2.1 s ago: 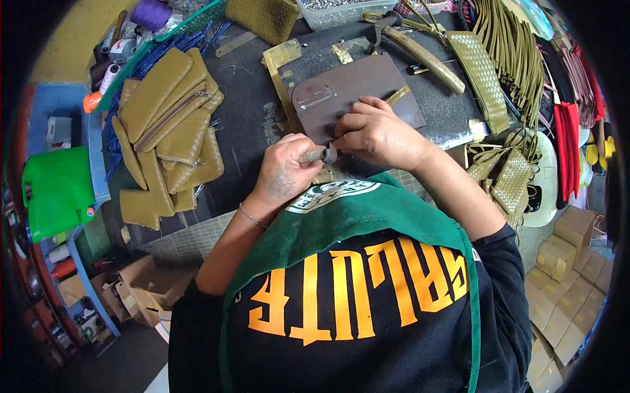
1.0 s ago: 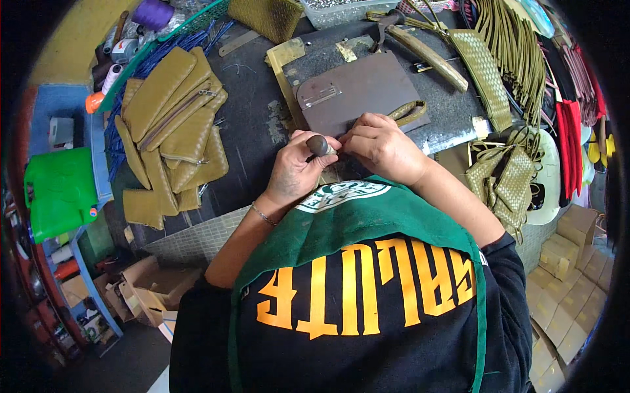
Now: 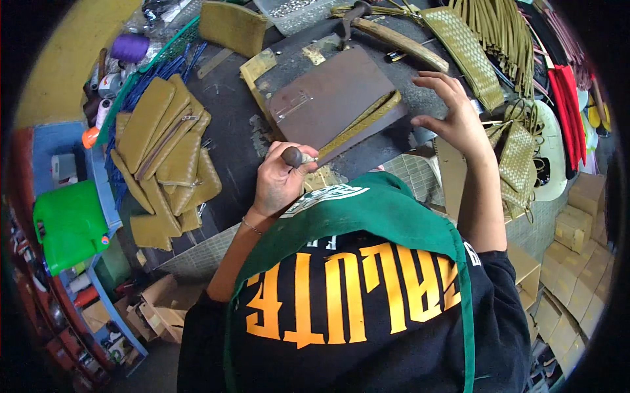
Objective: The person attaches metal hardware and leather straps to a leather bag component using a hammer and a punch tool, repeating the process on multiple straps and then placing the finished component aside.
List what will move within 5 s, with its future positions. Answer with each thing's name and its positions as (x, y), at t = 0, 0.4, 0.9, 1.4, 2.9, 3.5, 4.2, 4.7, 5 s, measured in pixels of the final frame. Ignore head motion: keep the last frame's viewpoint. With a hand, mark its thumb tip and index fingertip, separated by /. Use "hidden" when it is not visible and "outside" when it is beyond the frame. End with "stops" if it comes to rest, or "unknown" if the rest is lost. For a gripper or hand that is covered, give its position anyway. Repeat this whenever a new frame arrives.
metal punch tool: (297, 157) (301, 156) (311, 160) (317, 155) (313, 152) (319, 151) (286, 142) (254, 148) (253, 146)
wooden-handled hammer: (391, 38) (391, 38) (391, 38) (383, 32) (363, 151) (402, 104) (388, 23) (406, 36) (406, 36)
olive woven pouch with wrist strap: (356, 128) (351, 130) (338, 146) (366, 129) (388, 110) (359, 130) (296, 207) (284, 210) (283, 209)
left hand: (317, 164)/(314, 155) (319, 163)/(315, 154) (321, 167)/(319, 157) (317, 162)/(318, 152) (325, 166)/(317, 157) (323, 164)/(322, 151) (299, 158)/(296, 154) (283, 159)/(270, 162) (282, 157)/(268, 159)
right hand: (419, 121)/(418, 80) (396, 131)/(387, 112) (375, 143)/(357, 133) (407, 62)/(406, 32) (401, 170)/(391, 127) (403, 165)/(399, 127) (400, 37)/(396, 14) (321, 157)/(310, 136) (316, 158)/(307, 141)

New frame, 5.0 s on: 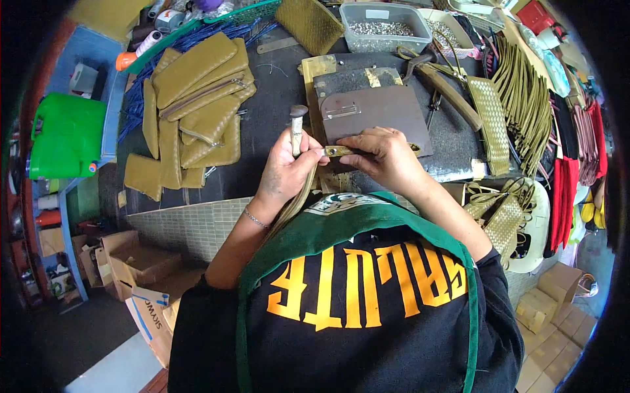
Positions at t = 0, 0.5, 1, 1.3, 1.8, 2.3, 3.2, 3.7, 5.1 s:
metal punch tool: (297, 130) (297, 125) (295, 125) (236, 63) (301, 0) (237, 97) (370, 22) (299, 162) (331, 173)
olive woven pouch with wrist strap: (299, 196) (302, 192) (306, 183) (255, 164) (304, 51) (293, 46) stops
olive woven pouch with wrist strap: (490, 125) (490, 125) (490, 125) (490, 125) (498, 120) (490, 132) (426, 33) (195, 161) (372, 145)
left hand: (318, 150)/(306, 146) (314, 146)/(307, 143) (310, 144)/(305, 144) (261, 73)/(255, 72) (313, 1)/(314, 4) (256, 100)/(256, 101) (386, 54)/(348, 41) (278, 159)/(277, 157) (325, 185)/(319, 171)
right hand: (347, 161)/(345, 144) (344, 152)/(344, 144) (343, 145)/(344, 131) (394, 138)/(406, 110) (475, 105)/(480, 102) (476, 80)/(473, 72) (464, 3)/(454, 10) (347, 89)/(325, 96) (394, 101)/(402, 118)

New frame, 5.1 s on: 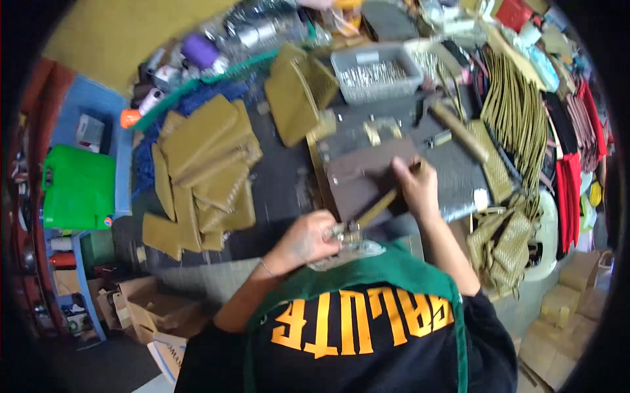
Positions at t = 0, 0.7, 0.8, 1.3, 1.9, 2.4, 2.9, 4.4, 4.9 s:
metal punch tool: (342, 233) (339, 223) (339, 220) (327, 197) (348, 218) (346, 212) (333, 197) stops
olive woven pouch with wrist strap: (377, 208) (374, 216) (375, 214) (377, 204) (368, 212) (416, 199) (326, 236) (306, 249) (302, 252)
left hand: (338, 245)/(331, 232) (347, 241)/(333, 231) (343, 239)/(328, 230) (343, 220)/(336, 207) (344, 225)/(339, 222) (346, 224)/(341, 217) (335, 217)/(335, 209) (342, 224)/(333, 216) (337, 221)/(330, 209)
right hand: (395, 157)/(404, 171) (400, 174)/(422, 181) (399, 176)/(421, 183) (398, 171)/(422, 177) (387, 211)/(387, 196) (370, 223)/(367, 217) (364, 227)/(359, 217) (374, 224)/(362, 215) (366, 225)/(355, 216)

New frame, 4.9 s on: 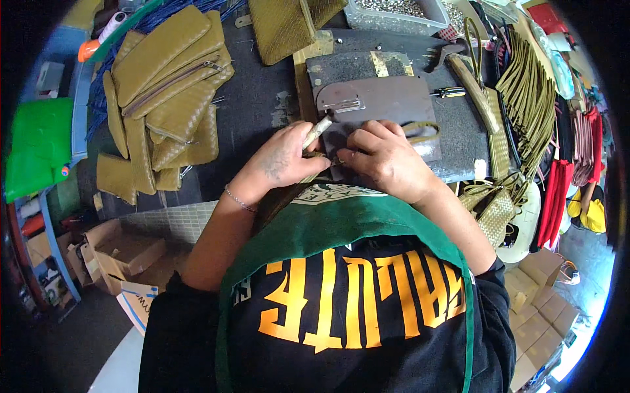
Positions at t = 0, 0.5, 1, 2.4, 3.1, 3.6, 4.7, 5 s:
metal punch tool: (317, 132) (319, 146) (323, 151) hidden hidden (349, 153) stops
wooden-handled hammer: (471, 88) (471, 88) (471, 88) (471, 88) (471, 88) (461, 68) (513, 178) (427, 171)
olive woven pouch with wrist strap: (281, 199) (420, 130) (415, 130) (432, 135) (413, 138) (401, 141) (395, 139) (376, 149)
left hand: (321, 159)/(314, 144) (336, 165)/(336, 153) (338, 167)/(336, 154) (337, 169)/(336, 148) (354, 171)/(354, 157) (347, 162)/(352, 157) (353, 172)/(351, 159) (351, 170)/(353, 161)
right hand: (359, 169)/(345, 157) (355, 167)/(350, 159) (349, 163)/(349, 141) (354, 176)/(344, 159) (361, 182)/(351, 160) (456, 84)/(468, 68) (456, 224)/(468, 183) (417, 201)/(438, 184)

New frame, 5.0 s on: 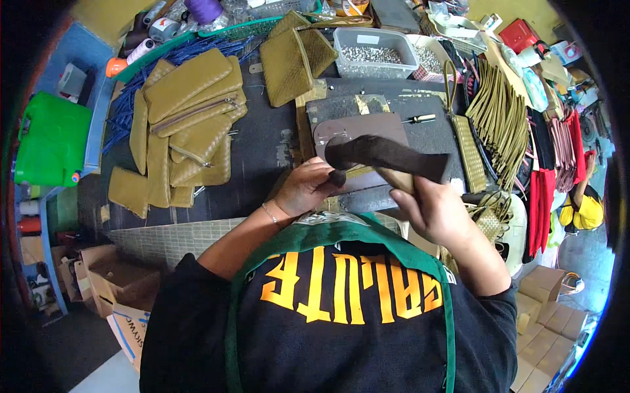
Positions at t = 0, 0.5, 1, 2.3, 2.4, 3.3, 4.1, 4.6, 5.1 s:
metal punch tool: (336, 178) (339, 180) (318, 159) (301, 156) (302, 156) (298, 159) (293, 158) (289, 149) (430, 151)
wooden-handled hammer: (396, 172) (445, 191) (428, 104) (436, 119) stops
olive woven pouch with wrist strap: (360, 172) (364, 173) (303, 202) (274, 217) (276, 214) (273, 214) (277, 214) (276, 212) (397, 208)
left hand: (341, 191)/(342, 182) (341, 192)/(343, 181) (322, 160)/(330, 164) (302, 175)/(302, 170) (301, 175)/(301, 170) (289, 165)/(294, 178) (293, 170)/(297, 174) (309, 171)/(292, 167) (439, 169)/(439, 165)
right hand: (393, 200)/(408, 185) (416, 217)/(415, 185) (430, 116)/(435, 100) (334, 175)/(333, 170) (333, 174)/(333, 171) (318, 161)/(326, 170) (313, 186)/(313, 181) (347, 175)/(355, 159) (509, 210)/(486, 201)

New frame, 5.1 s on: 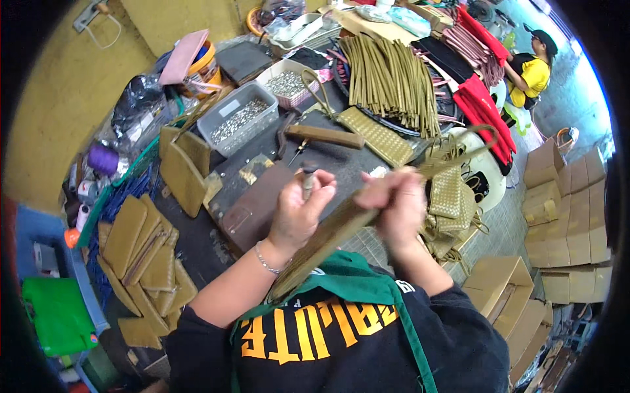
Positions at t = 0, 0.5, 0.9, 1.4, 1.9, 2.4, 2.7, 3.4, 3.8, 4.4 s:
metal punch tool: (308, 183) (243, 230) (219, 276) (253, 220) (219, 238) (251, 253) (250, 251) (250, 237) (244, 237) (243, 239)
olive woven pouch with wrist strap: (325, 241) (422, 192) stops
olive woven pouch with wrist strap: (375, 137) (375, 137) (328, 114) (390, 86) (194, 318) (225, 320) (215, 311) (230, 321) (237, 320) (241, 319)
left hand: (326, 191)/(325, 187) (260, 230)/(260, 224) (233, 271)/(232, 274) (273, 226)/(270, 216) (217, 250)/(208, 246) (242, 270)/(242, 267) (240, 267)/(237, 263) (255, 251)/(244, 250) (253, 251)/(241, 250) (249, 253)/(239, 255)
right hand: (418, 176)/(388, 186) (437, 122)/(446, 109) (323, 115)/(331, 107) (401, 42)/(404, 40) (250, 169)/(246, 175) (290, 203)/(307, 188) (293, 208)/(309, 194) (292, 206)/(306, 193) (275, 239)/(260, 230) (276, 242)/(264, 242)

